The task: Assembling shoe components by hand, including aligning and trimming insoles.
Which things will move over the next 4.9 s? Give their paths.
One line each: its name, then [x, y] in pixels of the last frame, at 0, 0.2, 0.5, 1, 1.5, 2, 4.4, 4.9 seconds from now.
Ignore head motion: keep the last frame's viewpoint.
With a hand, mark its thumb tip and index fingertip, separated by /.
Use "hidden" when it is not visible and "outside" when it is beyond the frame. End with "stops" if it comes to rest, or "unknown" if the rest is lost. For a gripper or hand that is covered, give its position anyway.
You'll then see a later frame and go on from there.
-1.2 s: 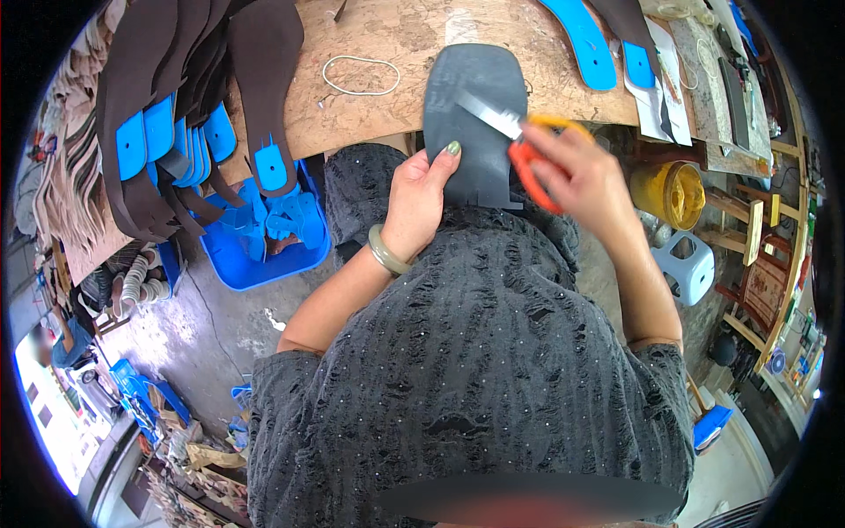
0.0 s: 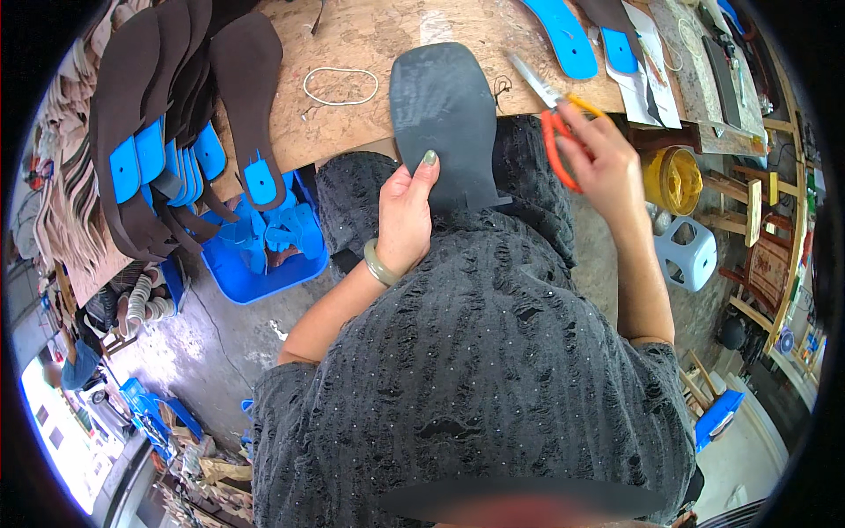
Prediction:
scissors with orange and yellow handles: [560, 112] [530, 138] [539, 136] [459, 123] [443, 16] outside stops
dark grey leather insole cover: [445, 125] [440, 127] [436, 129] [433, 138] [442, 141] [409, 132] [464, 82] [453, 85]
blue insole board with pink printed underside: [564, 33] [564, 33] [564, 33] [564, 33] [564, 33] [564, 33] [586, 86] [488, 96]
left hand: [429, 154]/[446, 156] [423, 154]/[441, 156] [419, 158]/[437, 154] [422, 160]/[437, 161] [425, 173]/[437, 155] [350, 153]/[380, 106] [380, 61]/[459, 29] unknown
right hand: [559, 149]/[558, 115] [553, 159]/[548, 122] [554, 162]/[551, 128] [502, 132]/[483, 105] [471, 41]/[462, 17] [461, 183]/[439, 131] [584, 176]/[582, 116] [507, 190]/[529, 152]

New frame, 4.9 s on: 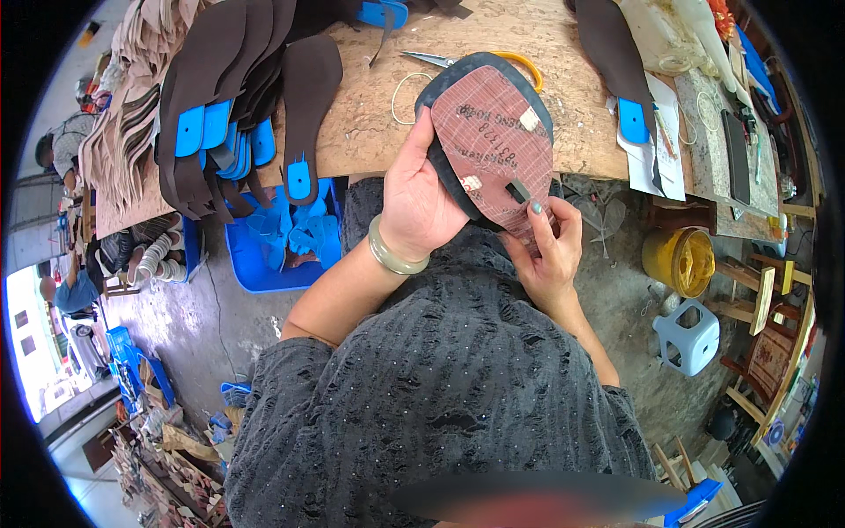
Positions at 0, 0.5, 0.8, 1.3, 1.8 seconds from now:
dark grey leather insole cover: [466, 133] [454, 135] [456, 138] [489, 128] [504, 146]
blue insole board with pink printed underside: [498, 148] [497, 151] [492, 153] [505, 145] [519, 168]
right hand: [505, 235]/[525, 202] [506, 235]/[524, 202] [506, 236]/[524, 203] [517, 204]/[538, 173] [571, 235]/[579, 225]

